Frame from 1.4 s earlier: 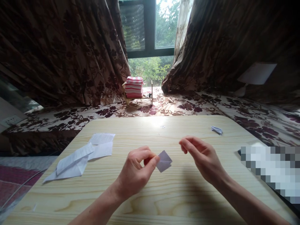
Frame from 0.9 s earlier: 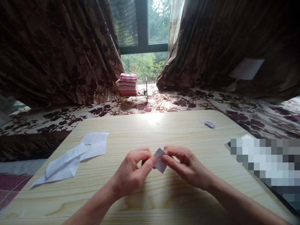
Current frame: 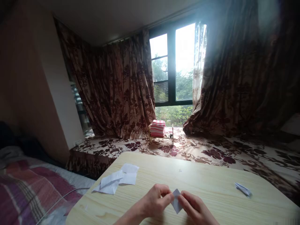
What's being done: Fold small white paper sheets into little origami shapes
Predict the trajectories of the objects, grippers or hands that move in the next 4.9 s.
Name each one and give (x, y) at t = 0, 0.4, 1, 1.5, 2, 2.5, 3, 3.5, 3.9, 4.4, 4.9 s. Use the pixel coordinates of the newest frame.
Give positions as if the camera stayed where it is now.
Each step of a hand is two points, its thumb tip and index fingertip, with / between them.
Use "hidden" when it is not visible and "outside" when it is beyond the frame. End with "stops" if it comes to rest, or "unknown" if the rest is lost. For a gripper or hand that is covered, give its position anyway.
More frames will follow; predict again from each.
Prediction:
small folded white paper: (177, 201) (180, 216) (170, 198) (177, 195) (176, 182) (177, 196) (178, 205) (174, 196) (176, 185) (177, 200) (179, 192)
left hand: (172, 197)/(168, 205) (175, 207)/(166, 210) (167, 196)/(159, 202) (172, 190)/(168, 203) (176, 183)/(175, 193) (178, 191)/(178, 201) (183, 204)/(180, 218) (175, 188)/(176, 198) (175, 185)/(177, 195) (175, 192)/(173, 202) (175, 192)/(174, 202)
right hand: (176, 196)/(183, 208) (182, 201)/(190, 215) (184, 187)/(188, 197) (180, 189)/(186, 205) (177, 187)/(179, 196) (177, 189)/(178, 197) (175, 194)/(179, 205) (176, 192)/(180, 204) (182, 185)/(186, 198) (177, 192)/(178, 201) (182, 185)/(183, 192)

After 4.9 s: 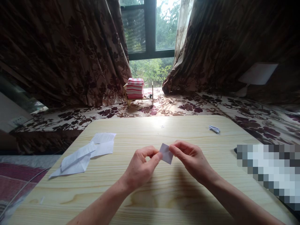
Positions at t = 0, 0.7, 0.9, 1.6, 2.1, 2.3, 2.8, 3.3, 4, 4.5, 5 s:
small folded white paper: (166, 153) (163, 152) (164, 157) (162, 165) (162, 152) (162, 152) (163, 152) (161, 153) (154, 148) (158, 145) (155, 150)
left hand: (162, 155)/(161, 165) (159, 151)/(160, 161) (160, 154)/(157, 165) (159, 156)/(166, 162) (161, 151)/(170, 156) (162, 160)/(172, 155) (162, 151)/(165, 148) (164, 151)/(168, 151) (157, 142)/(159, 144) (161, 137)/(162, 138) (160, 141)/(161, 143)
right hand: (170, 145)/(170, 152) (169, 151)/(166, 143) (171, 154)/(164, 144) (171, 155)/(162, 153) (163, 157)/(161, 148) (166, 155)/(163, 149) (172, 146)/(169, 149) (170, 147)/(167, 150) (162, 160)/(159, 157) (166, 159)/(161, 161) (164, 158)/(156, 154)

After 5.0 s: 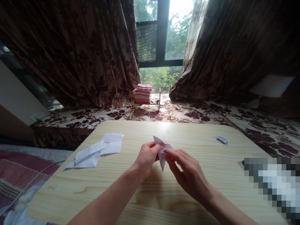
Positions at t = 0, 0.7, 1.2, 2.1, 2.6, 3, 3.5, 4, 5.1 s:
small folded white paper: (162, 152) (160, 152) (158, 149) (169, 159) (171, 158) (170, 159) (168, 159) (169, 159) (167, 156)
left hand: (168, 144)/(168, 146) (163, 140)/(164, 145) (160, 138)/(161, 145) (168, 142)/(168, 149) (169, 143)/(171, 147) (170, 149)/(174, 151) (171, 151)/(172, 156) (171, 152)/(172, 158) (172, 149)/(174, 151)
right hand: (170, 160)/(163, 155) (173, 165)/(166, 168) (173, 167)/(163, 168) (176, 149)/(173, 153) (176, 151)/(175, 152) (176, 152)/(175, 154) (175, 151)/(174, 155) (176, 150)/(172, 154) (175, 152)/(174, 155)

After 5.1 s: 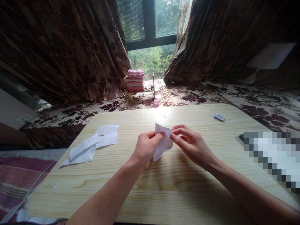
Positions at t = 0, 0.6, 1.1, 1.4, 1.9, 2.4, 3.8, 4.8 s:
small folded white paper: (163, 141) (165, 153) (166, 156) (165, 157) (165, 156) (165, 151) (166, 153) (169, 158)
left hand: (168, 133)/(170, 135) (158, 141)/(162, 134) (159, 144)/(164, 145) (159, 145)/(164, 148) (158, 147)/(159, 144) (164, 157)/(165, 157) (164, 157)/(163, 153) (162, 144)/(163, 146)
right hand: (171, 136)/(170, 139) (169, 143)/(170, 149) (170, 147)/(170, 149) (170, 149)/(169, 151) (170, 148)/(170, 151) (170, 145)/(170, 148) (172, 148)/(169, 151) (174, 149)/(172, 151)

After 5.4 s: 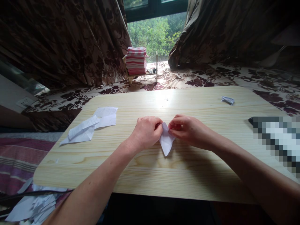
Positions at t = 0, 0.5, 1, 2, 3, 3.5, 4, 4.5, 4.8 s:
left hand: (160, 126)/(164, 131) (159, 128)/(165, 122) (161, 124)/(164, 125) (159, 128)/(164, 127) (163, 124)/(164, 130) (164, 124)/(164, 130) (162, 126)/(164, 128) (158, 129)/(165, 131) (159, 128)/(162, 128)

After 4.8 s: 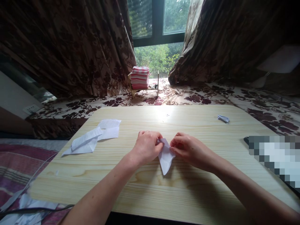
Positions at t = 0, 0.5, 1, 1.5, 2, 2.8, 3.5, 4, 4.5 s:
small folded white paper: (165, 156) (166, 149) (168, 152) (167, 152) (167, 152) (168, 152) (164, 154) stops
left hand: (161, 144)/(163, 144) (164, 160)/(167, 158) (168, 163)/(169, 159) (169, 164)/(170, 156) (169, 165)/(169, 154) (169, 164)/(169, 154) (158, 138)/(159, 134) (160, 139)/(162, 141) (160, 138)/(161, 142)
right hand: (172, 148)/(172, 152) (172, 147)/(175, 152) (171, 142)/(172, 147) (169, 142)/(175, 148) (170, 140)/(173, 146) (170, 141)/(175, 147) (172, 147)/(174, 147) (171, 161)/(169, 163) (171, 172)/(167, 155)

